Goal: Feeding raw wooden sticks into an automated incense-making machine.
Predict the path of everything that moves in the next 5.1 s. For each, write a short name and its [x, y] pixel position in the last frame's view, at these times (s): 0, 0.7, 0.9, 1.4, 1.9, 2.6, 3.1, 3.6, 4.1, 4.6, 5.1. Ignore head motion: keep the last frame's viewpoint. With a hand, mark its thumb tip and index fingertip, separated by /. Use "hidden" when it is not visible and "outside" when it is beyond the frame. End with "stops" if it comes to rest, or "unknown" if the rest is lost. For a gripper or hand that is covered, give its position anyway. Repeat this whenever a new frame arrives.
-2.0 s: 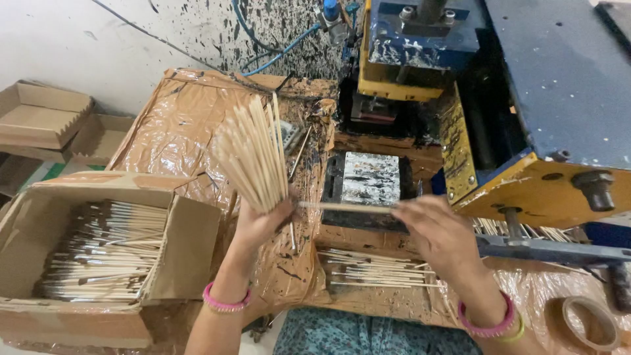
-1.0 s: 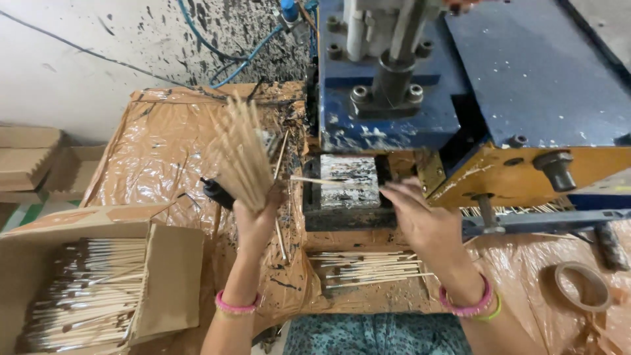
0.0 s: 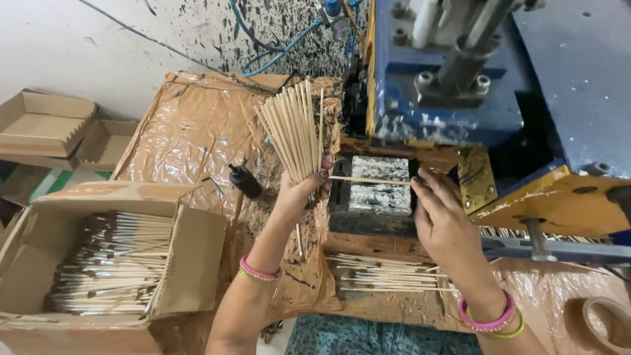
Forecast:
bundle of wooden sticks: [295, 136] [257, 205] [356, 252] [298, 135] [290, 142] [291, 196] [296, 140] [277, 160] [316, 219] [295, 127] [274, 155]
wooden stick: hidden hidden [397, 260] [370, 183] [369, 184] hidden hidden hidden hidden hidden hidden
wooden stick: hidden hidden hidden hidden hidden [369, 238] [371, 186] [391, 200] hidden hidden hidden
wooden stick: hidden hidden hidden hidden hidden hidden hidden hidden [385, 245] [369, 171] [370, 191]
left hand: [323, 177]/[326, 168] [294, 238]/[296, 224] [338, 274]/[345, 245] [325, 176]/[327, 168] [323, 181]/[323, 175] [312, 235]/[317, 227] [324, 181]/[327, 170] [308, 190]/[311, 178] [325, 256]/[340, 242] [323, 169]/[327, 158] [305, 187]/[307, 188]
right hand: [418, 204]/[413, 184] [520, 257]/[528, 245] [419, 268]/[417, 242] [422, 205]/[415, 188] [415, 199]/[412, 187] [421, 242]/[418, 237] [417, 205]/[417, 186] [454, 226]/[451, 217] [425, 244]/[422, 238] [417, 194]/[412, 175] [439, 217]/[434, 208]

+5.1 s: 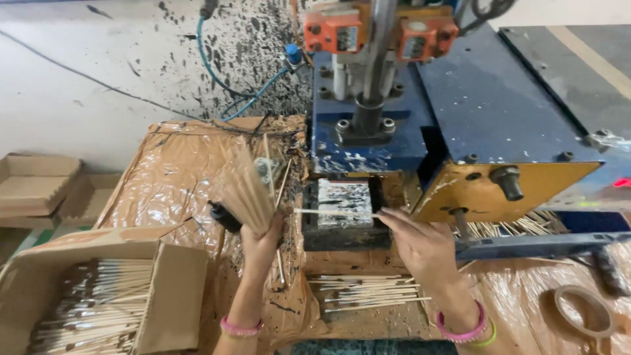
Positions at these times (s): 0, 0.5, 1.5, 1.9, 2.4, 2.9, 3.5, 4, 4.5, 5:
bundle of wooden sticks: [246, 192] [321, 263] [252, 182] [301, 263] [264, 172] [262, 174] [335, 264] [269, 166] [265, 168] [326, 256]
wooden stick: hidden [369, 267] [333, 205] hidden hidden hidden hidden hidden hidden hidden
wooden stick: hidden hidden hidden [349, 254] [332, 203] [334, 199] hidden hidden hidden hidden
wooden stick: hidden hidden hidden hidden hidden hidden [374, 265] [336, 198] [337, 197] hidden
left hand: [279, 218]/[282, 219] [313, 291]/[316, 289] [285, 208]/[286, 199] [294, 285]/[299, 275] [292, 203]/[294, 195] [294, 204]/[295, 195] [319, 299]/[331, 285] [298, 198]/[299, 191] [296, 199]/[296, 189] [312, 279]/[318, 260]
right hand: [401, 228]/[396, 221] [392, 265]/[385, 258] [389, 217]/[378, 209] [416, 256]/[419, 237] [376, 212]/[363, 198] [378, 204]/[373, 197] [397, 261]/[389, 244] [383, 210]/[373, 194] [378, 204]/[372, 194] [401, 264]/[394, 242]

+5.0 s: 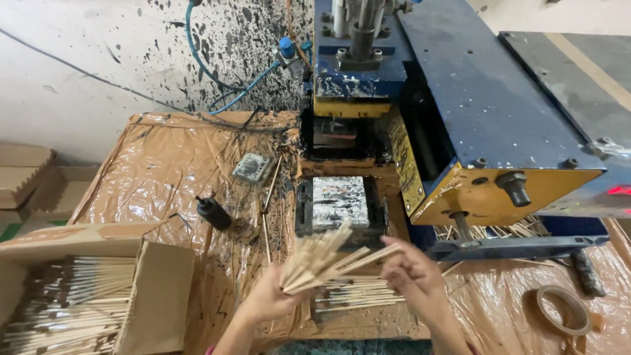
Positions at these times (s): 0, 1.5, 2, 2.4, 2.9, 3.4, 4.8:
bundle of wooden sticks: [314, 259] [305, 255] [250, 167] [252, 167] [199, 295] [221, 194] [249, 232]
wooden stick: hidden [350, 262] [318, 200] [313, 198] hidden hidden hidden
left hand: [299, 283]/[305, 263] [301, 287]/[305, 286] [278, 200]/[280, 193] [282, 196]/[283, 191] [227, 307]/[228, 296] [255, 222]/[259, 218] [275, 256]/[280, 250]
right hand: [390, 269]/[383, 246] [403, 261]/[403, 242] [372, 208]/[354, 196] [368, 208]/[366, 198] [452, 238]/[456, 234] [349, 224]/[337, 220] [368, 261]/[363, 252]

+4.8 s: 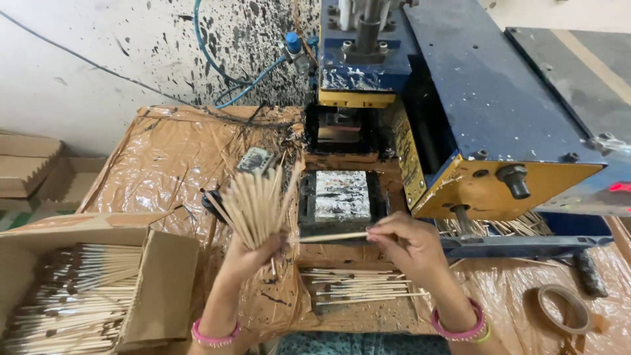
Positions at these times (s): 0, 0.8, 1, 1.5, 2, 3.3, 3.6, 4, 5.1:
bundle of wooden sticks: [254, 209] [251, 152] [231, 192] [271, 208] [255, 148] [242, 151] [251, 147] [239, 179] [249, 150]
wooden stick: [331, 237] [326, 181] [382, 198] hidden hidden hidden hidden hidden hidden
wooden stick: hidden hidden hidden [335, 239] [327, 178] hidden hidden hidden hidden
wooden stick: hidden hidden hidden hidden hidden [319, 185] [326, 180] [336, 197] hidden
left hand: [280, 234]/[286, 227] [284, 179]/[288, 173] [262, 213]/[262, 207] [285, 240]/[293, 231] [286, 176]/[288, 170] [277, 180]/[279, 182] [285, 177]/[287, 171] [273, 201]/[274, 192] [281, 181]/[286, 172]
right hand: [373, 238]/[368, 229] [367, 186]/[364, 177] [423, 220]/[416, 211] [378, 238]/[374, 231] [372, 192]/[367, 175] [370, 194]/[357, 181] [372, 194]/[366, 177] [393, 211]/[386, 203] [371, 196]/[362, 178]

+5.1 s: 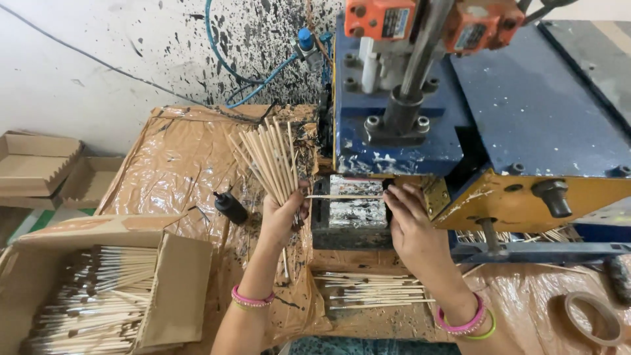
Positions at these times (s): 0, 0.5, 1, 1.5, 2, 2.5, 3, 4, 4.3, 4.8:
bundle of wooden sticks: [270, 163] [249, 235] [301, 241] [279, 159] [247, 196] [303, 237] [281, 155] [287, 225] [285, 149] [282, 140]
wooden stick: [345, 196] [416, 214] hidden hidden hidden hidden hidden hidden hidden hidden
wooden stick: hidden hidden [358, 255] [350, 199] [366, 212] hidden hidden hidden hidden hidden
wooden stick: hidden hidden hidden hidden hidden [361, 259] [348, 193] hidden hidden hidden
wooden stick: hidden hidden hidden hidden hidden hidden hidden [339, 259] [344, 195] [350, 183]
left hand: [302, 195]/[307, 186] [262, 253]/[264, 246] [305, 269]/[310, 261] [309, 192]/[309, 197] [283, 209]/[285, 195] [308, 263]/[317, 264] [307, 187]/[314, 182] [291, 260]/[298, 256] [307, 185]/[311, 184] [307, 173]/[310, 173]
right hand: [396, 215]/[386, 196] [472, 250]/[467, 239] [397, 255]/[392, 248] [394, 216]/[389, 199] [427, 236]/[420, 224] [406, 257]/[401, 249] [397, 211]/[388, 193] [382, 259]/[377, 251] [385, 209]/[376, 198] [394, 184]/[390, 174]

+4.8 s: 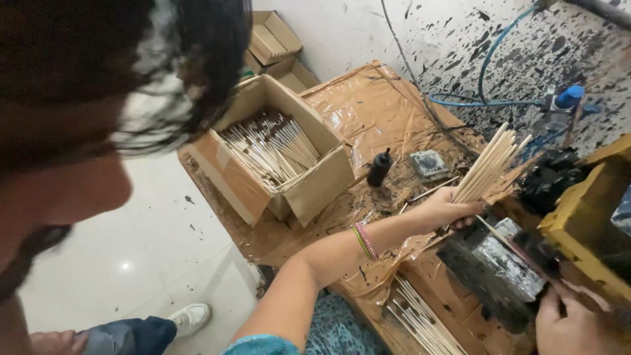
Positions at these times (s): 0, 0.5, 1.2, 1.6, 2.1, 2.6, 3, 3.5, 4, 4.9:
bundle of wooden sticks: [487, 166] [435, 262] [465, 168] [464, 174] [337, 235] [456, 170] [460, 168] [377, 196] [451, 172] [418, 181]
wooden stick: hidden [479, 293] [490, 243] [497, 245] hidden hidden hidden hidden hidden hidden
wooden stick: hidden hidden hidden hidden hidden [480, 174] [485, 177] [418, 207] [481, 243] [563, 322]
left hand: [482, 206]/[481, 209] [413, 268]/[420, 267] [457, 209]/[465, 213] [462, 210]/[464, 216] [348, 253]/[343, 258] [448, 206]/[451, 208] [464, 210]/[472, 212] [387, 231]/[393, 232] [444, 206]/[450, 209] [425, 215]/[435, 209]
right hand: [556, 286]/[559, 275] outside [526, 295]/[533, 277] [538, 285]/[541, 277] outside [539, 302]/[534, 279] [545, 301]/[554, 288] outside [527, 297]/[521, 286] outside

